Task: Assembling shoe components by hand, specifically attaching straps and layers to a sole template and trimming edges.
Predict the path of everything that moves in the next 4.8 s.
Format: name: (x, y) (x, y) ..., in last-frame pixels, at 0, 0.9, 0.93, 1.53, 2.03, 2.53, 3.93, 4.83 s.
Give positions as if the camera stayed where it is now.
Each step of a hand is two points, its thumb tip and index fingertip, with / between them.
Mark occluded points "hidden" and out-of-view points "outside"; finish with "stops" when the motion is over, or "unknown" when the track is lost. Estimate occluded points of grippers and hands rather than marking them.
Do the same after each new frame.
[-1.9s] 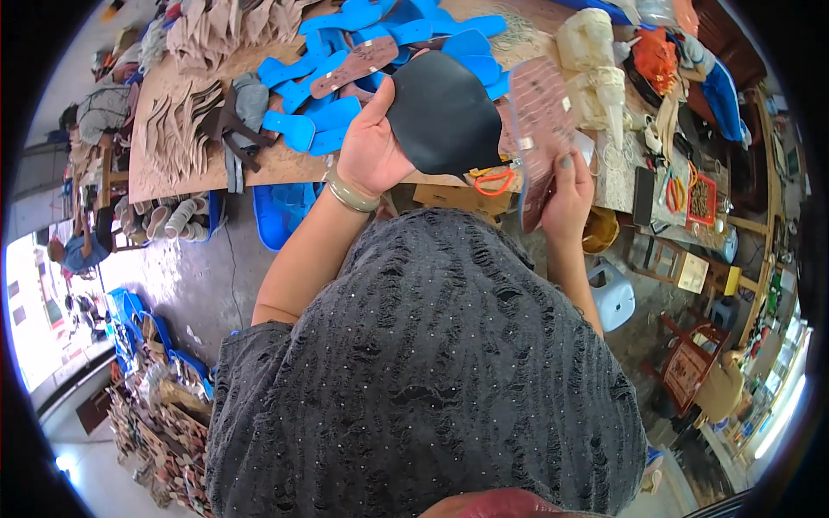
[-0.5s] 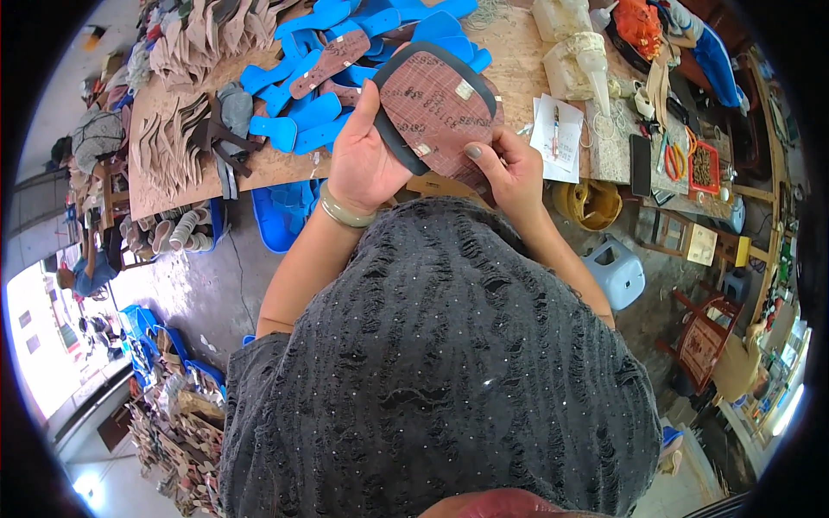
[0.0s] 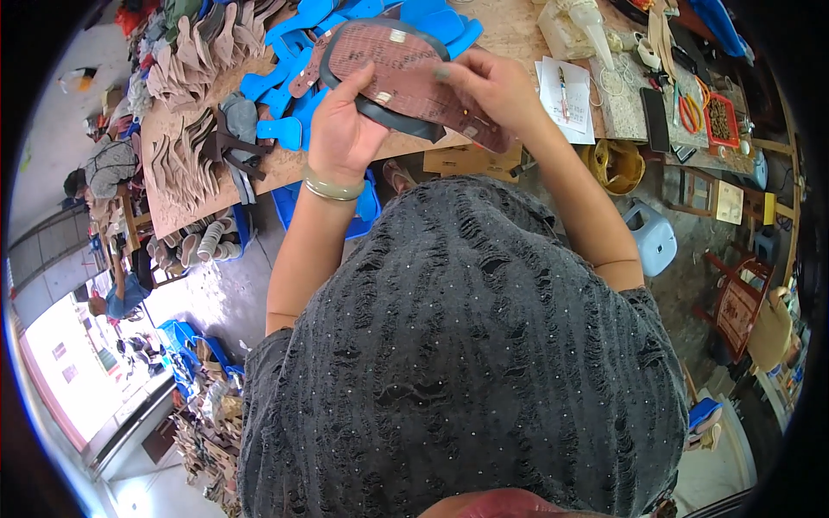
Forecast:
dark brown leather sole cover: (386, 83) (379, 75) (381, 74) (336, 66) (315, 61) (326, 56) (382, 21) (379, 29)
pink and blue insole board: (408, 84) (392, 81) (395, 80) (351, 69) (325, 66) (340, 59) (381, 111) (400, 111)
left hand: (360, 65)/(381, 47) (316, 38)/(341, 18) (319, 35)/(343, 17) (266, 60)/(301, 25) (231, 68)/(259, 32) (262, 51)/(290, 23) (351, 22)/(375, 9) (338, 15)/(353, 23)
right hand: (440, 71)/(454, 79) (406, 62)/(390, 66) (405, 65)/(387, 65) (413, 55)/(390, 49) (410, 35)/(378, 39) (415, 38)/(386, 41) (373, 12)/(347, 34) outside

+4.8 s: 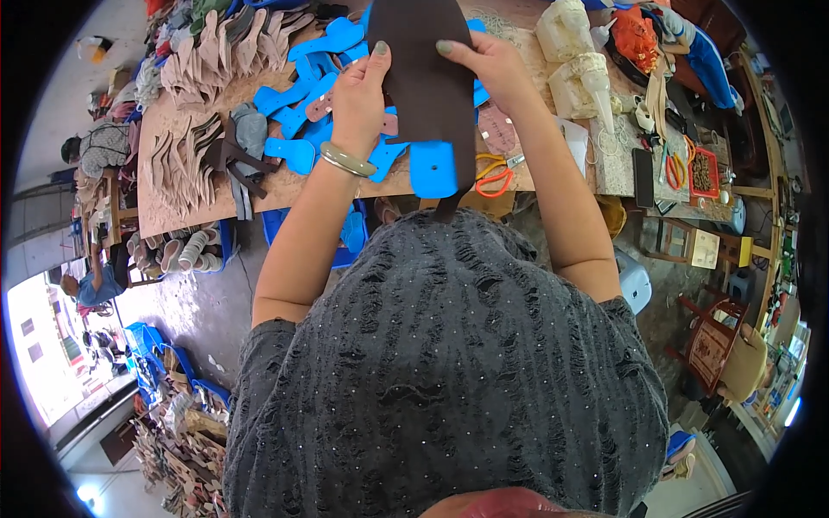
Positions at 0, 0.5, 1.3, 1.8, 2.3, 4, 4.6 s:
dark brown leather sole cover: (425, 75) (426, 87) (391, 66) (390, 72) (337, 74) (413, 125) (382, 185)
pink and blue insole board: (431, 158) (435, 172) (452, 135) (458, 136) (421, 147) (442, 133) (448, 113)
left hand: (392, 53)/(399, 63) (442, 113)/(450, 102) (423, 85)/(426, 74) (440, 98)/(440, 87) (402, 89)/(422, 79) (426, 131)/(424, 88) (447, 136)/(445, 119)
right hand: (443, 44)/(436, 47) (419, 38)/(419, 26) (485, 64)/(485, 45) (460, 115)/(463, 99) (429, 109)/(417, 102) (459, 115)/(460, 100) (502, 56)/(492, 46)

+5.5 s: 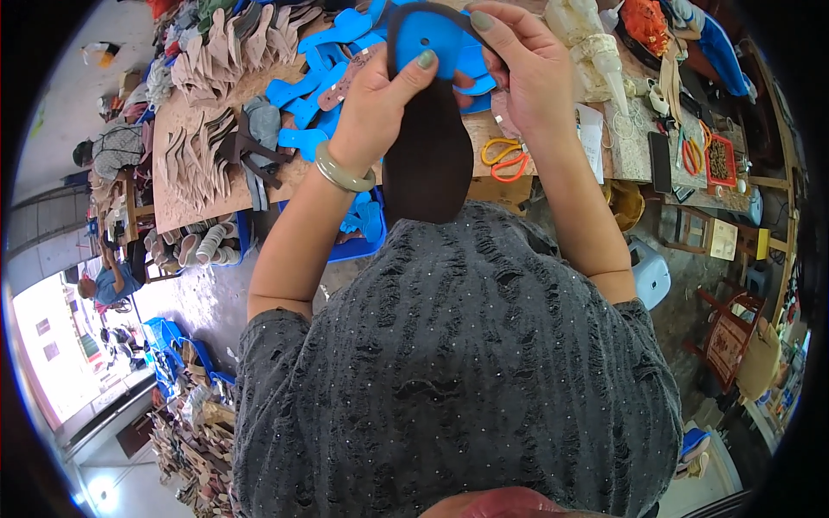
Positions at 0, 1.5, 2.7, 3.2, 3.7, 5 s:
dark brown leather sole cover: (429, 145) (437, 145) (459, 150) (364, 155) (391, 136) (450, 170)
pink and blue insole board: (425, 52) (387, 62) (371, 79) (357, 149) (391, 136) (405, 78)
left hand: (437, 58)/(453, 59) (408, 62)/(420, 55) (388, 99)/(415, 85) (281, 93)/(267, 124) (286, 107)/(320, 98) (433, 81)/(441, 75)
right hand: (487, 23)/(474, 14) (460, 69)/(446, 75) (463, 108)/(453, 71) (374, 127)/(358, 105) (375, 105)/(377, 104) (436, 109)/(436, 102)

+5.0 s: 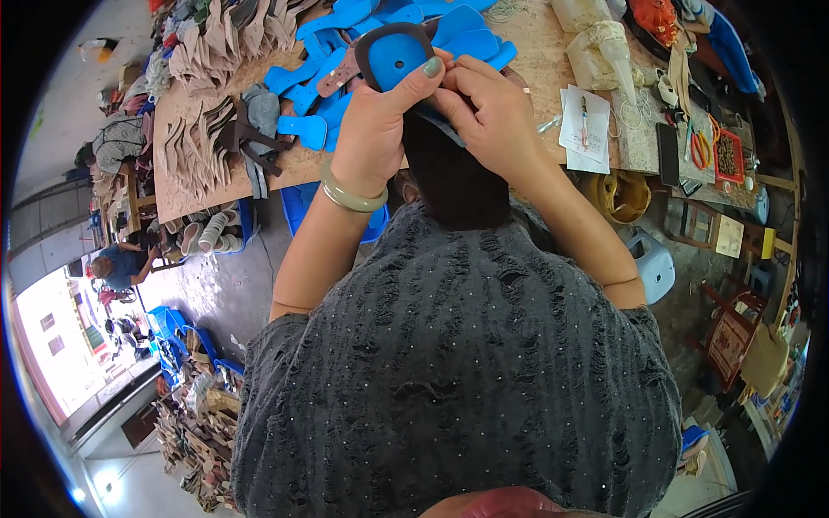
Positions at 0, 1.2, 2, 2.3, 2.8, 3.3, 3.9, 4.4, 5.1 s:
dark brown leather sole cover: (447, 158) (439, 140) (439, 142) (439, 142) (446, 139) (454, 138) (458, 130) (445, 132) (447, 133)
pink and blue insole board: (399, 62) (380, 49) (379, 51) (386, 52) (388, 47) (396, 46) (424, 36) (415, 34) (437, 38)
left hand: (428, 65)/(438, 59) (405, 51)/(419, 42) (405, 57)/(421, 46) (410, 58)/(430, 46) (422, 58)/(430, 41) (427, 58)/(435, 43) (399, 49)/(438, 43) (424, 55)/(441, 44) (447, 55)/(458, 52)
right hand: (432, 95)/(433, 87) (440, 91)/(440, 81) (441, 82)/(441, 76) (435, 76)/(432, 73) (449, 83)/(446, 78) (452, 78)/(449, 69) (449, 66)/(441, 56) (434, 71)/(431, 58) (454, 11)/(450, 15)

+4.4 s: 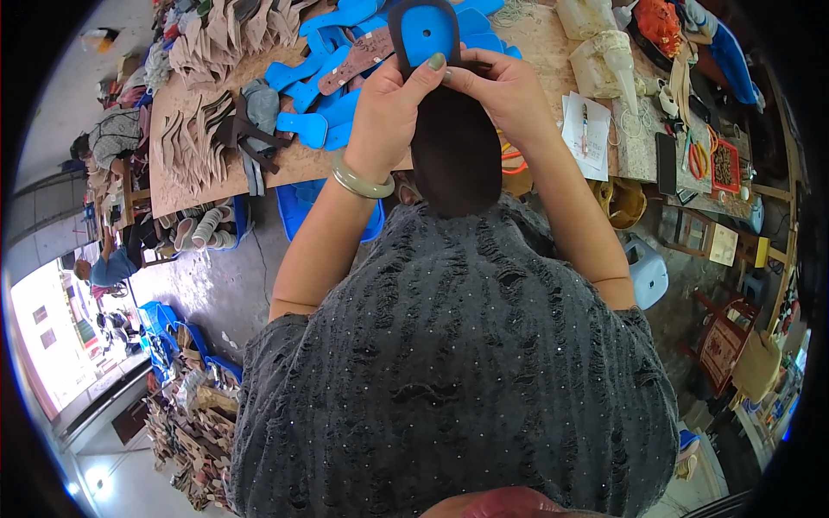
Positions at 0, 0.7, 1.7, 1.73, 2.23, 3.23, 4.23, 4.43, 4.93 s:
dark brown leather sole cover: (453, 136) (455, 138) (443, 135) (442, 136) (441, 138) (418, 99) (386, 74) (376, 75) (398, 66)
pink and blue insole board: (427, 36) (450, 41) (448, 40) (448, 39) (452, 37) (420, 95) (386, 68) (375, 70) (398, 63)
left hand: (437, 57)/(454, 47) (460, 60)/(470, 56) (423, 33)/(454, 43) (422, 32)/(453, 43) (426, 29)/(450, 50) (375, 56)/(446, 63) (427, 75)/(437, 49) (412, 73)/(425, 51) (413, 60)/(434, 42)
right hand: (445, 74)/(441, 61) (470, 15)/(463, 18) (473, 19)/(455, 8) (470, 17)/(455, 8) (462, 39)/(454, 9) (484, 151)/(460, 146) (450, 117)/(458, 93) (432, 161)/(448, 110) (486, 78)/(454, 82)

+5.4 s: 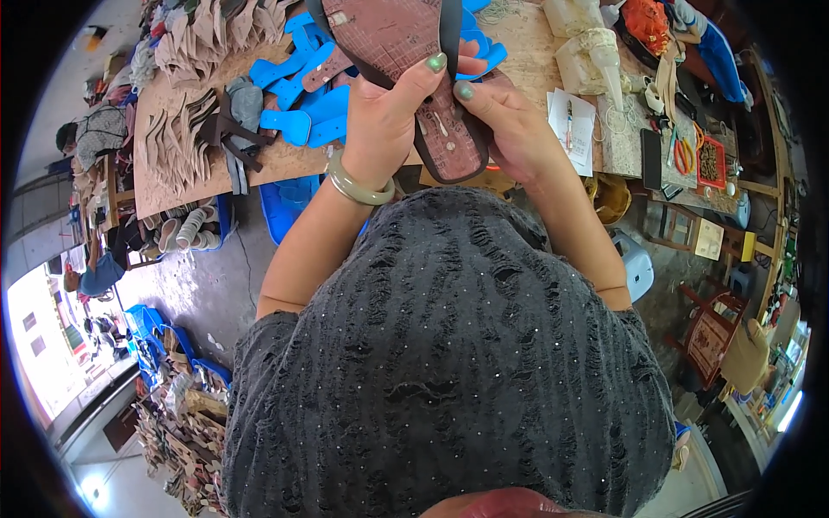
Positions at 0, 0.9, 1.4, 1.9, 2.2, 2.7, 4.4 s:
dark brown leather sole cover: (408, 54) (417, 55) (414, 59) (411, 58) (411, 50) (370, 50) (403, 56)
pink and blue insole board: (411, 52) (421, 55) (418, 61) (413, 60) (412, 47) (370, 48) (405, 56)
left hand: (434, 63)/(457, 41) (436, 56)/(461, 40) (411, 42)/(442, 27) (411, 44)/(429, 24) (444, 68)/(452, 48) (385, 48)/(417, 35) (366, 64)/(382, 42)
right hand: (464, 84)/(431, 93) (467, 125)/(446, 103) (470, 136)/(458, 88) (471, 120)/(463, 83) (459, 77)/(460, 52) (424, 145)/(417, 103) (430, 84)/(420, 93)

